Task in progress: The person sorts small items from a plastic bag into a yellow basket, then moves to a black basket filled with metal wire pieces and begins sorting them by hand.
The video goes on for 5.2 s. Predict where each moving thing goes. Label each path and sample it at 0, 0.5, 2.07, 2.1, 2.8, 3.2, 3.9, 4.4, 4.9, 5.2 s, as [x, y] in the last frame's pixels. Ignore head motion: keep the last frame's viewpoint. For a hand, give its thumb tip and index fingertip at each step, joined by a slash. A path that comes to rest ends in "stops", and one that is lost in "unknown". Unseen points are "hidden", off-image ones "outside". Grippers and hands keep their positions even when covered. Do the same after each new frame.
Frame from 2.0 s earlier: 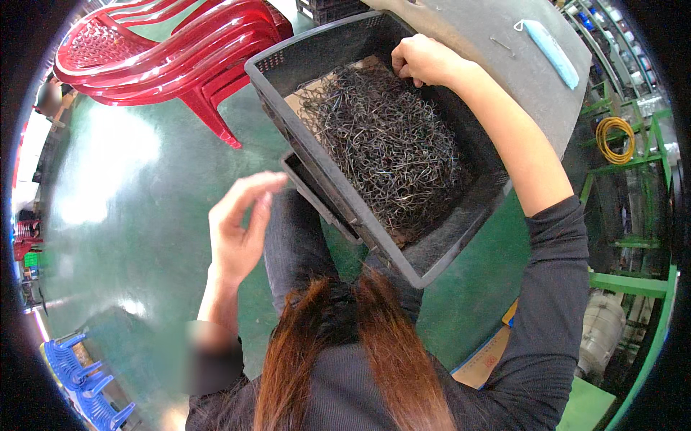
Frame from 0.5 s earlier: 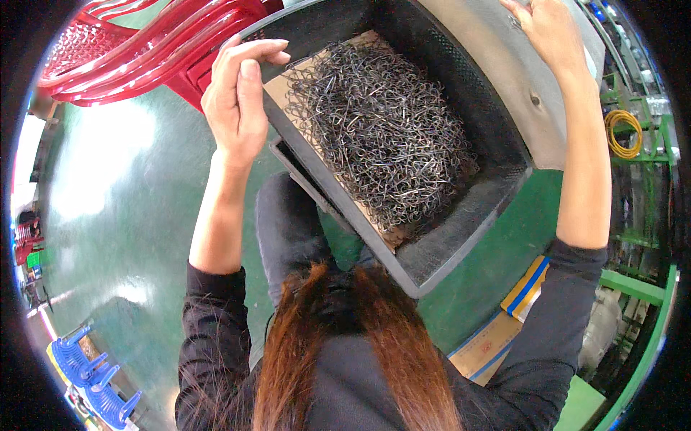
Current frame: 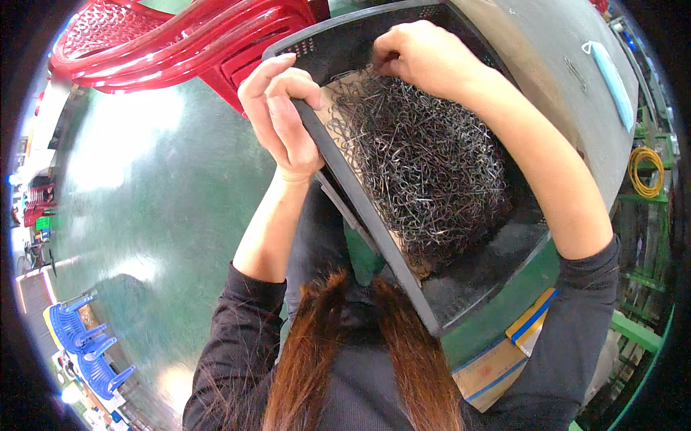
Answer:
left hand: [276, 96]/[281, 55] [280, 98]/[285, 59] [290, 95]/[291, 60] [291, 95]/[291, 60] [297, 91]/[308, 61] [290, 97]/[295, 64] [299, 93]/[311, 63] [300, 94]/[308, 65] [292, 93]/[308, 64] [303, 92]/[320, 63]
right hand: [390, 70]/[385, 64] [361, 87]/[360, 81] [380, 75]/[380, 71] [379, 72]/[381, 70] [583, 33]/[583, 30] [416, 66]/[415, 61] [365, 80]/[368, 72] [370, 76]/[379, 67] [437, 17]/[451, 20] [567, 32]/[574, 30]

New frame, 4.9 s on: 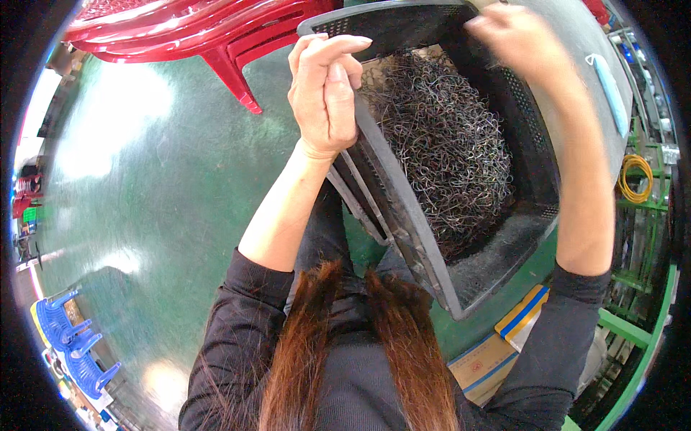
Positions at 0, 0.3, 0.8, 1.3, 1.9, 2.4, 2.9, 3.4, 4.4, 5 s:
left hand: [336, 67]/[360, 39] [350, 66]/[373, 41] [345, 66]/[358, 41] [344, 67]/[358, 42] [343, 67]/[354, 40] [346, 67]/[360, 41] [337, 71]/[349, 45] [343, 67]/[368, 42] [353, 72]/[375, 46] [339, 71]/[356, 45]
right hand: [473, 20]/[483, 25] [589, 53]/[594, 53] [403, 78]/[391, 77] [418, 94]/[422, 92] [437, 83]/[415, 59] [601, 58]/[599, 49] [509, 22]/[506, 17] [415, 64]/[412, 58] [414, 46]/[412, 42] [496, 25]/[496, 15]

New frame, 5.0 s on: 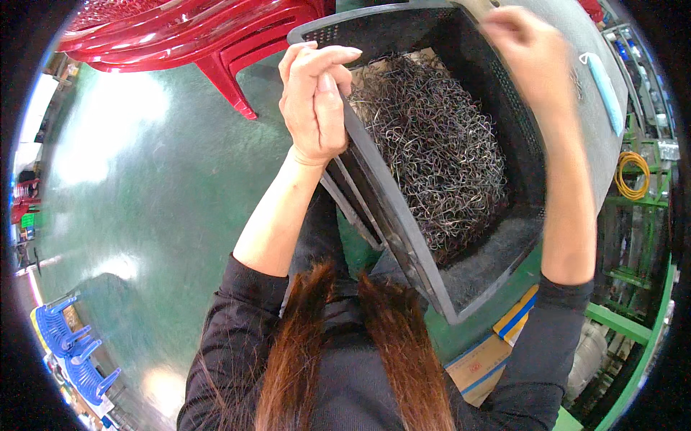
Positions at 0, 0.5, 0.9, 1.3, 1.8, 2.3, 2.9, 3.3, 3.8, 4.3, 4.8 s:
bent metal wire piece: hidden hidden hidden hidden hidden hidden hidden hidden [582, 58] [566, 55] [566, 55]
left hand: [329, 78]/[346, 50] [339, 74]/[360, 49] [338, 74]/[364, 49] [336, 73]/[363, 50] [333, 76]/[356, 49] [337, 76]/[362, 50] [337, 79]/[356, 53] [340, 77]/[366, 56] [341, 78]/[365, 54] [337, 81]/[353, 55] [336, 80]/[354, 56]
right hand: [490, 27]/[490, 17] [396, 51]/[404, 46] [409, 68]/[409, 63] [394, 68]/[396, 61] [487, 83]/[481, 75] [596, 50]/[596, 43] [438, 49]/[438, 53] [434, 52]/[435, 49] [580, 53]/[582, 54] [457, 53]/[448, 51] [451, 47]/[446, 46]

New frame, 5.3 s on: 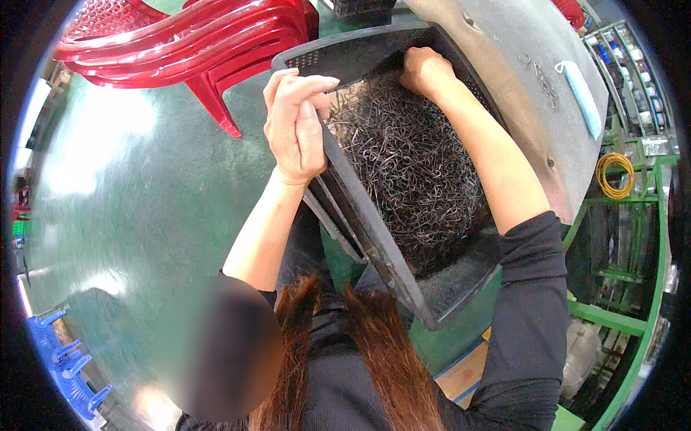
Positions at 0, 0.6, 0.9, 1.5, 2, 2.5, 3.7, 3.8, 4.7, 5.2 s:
bent metal wire piece: hidden [413, 59] [420, 64] [535, 50] hidden hidden hidden hidden hidden hidden
right hand: [408, 76]/[411, 67] [415, 53]/[420, 52] [422, 52]/[424, 52] [536, 44]/[537, 39] [433, 83]/[438, 82] [428, 63]/[425, 58] [544, 41]/[546, 33] [503, 32]/[504, 22] [416, 74]/[420, 76] [415, 77]/[417, 79]

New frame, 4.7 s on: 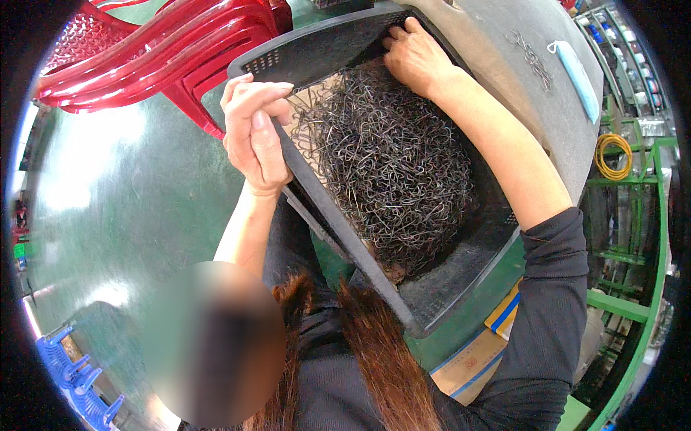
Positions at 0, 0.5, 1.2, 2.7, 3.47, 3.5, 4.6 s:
right hand: [394, 62]/[399, 63] [393, 65]/[396, 66] [410, 59]/[405, 48] [548, 37]/[547, 29] [411, 67]/[402, 63] [414, 68]/[406, 64] [419, 71]/[411, 60]

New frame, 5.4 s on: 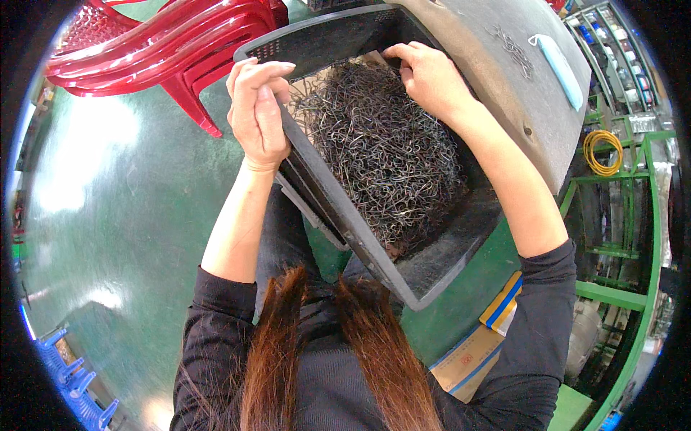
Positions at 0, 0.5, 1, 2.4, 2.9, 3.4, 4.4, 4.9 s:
right hand: [406, 65]/[388, 52] [542, 24]/[539, 14] [419, 73]/[413, 70] [438, 84]/[427, 73] [424, 42]/[425, 38] [392, 44]/[390, 40] [377, 58]/[378, 60] [387, 47]/[388, 42]

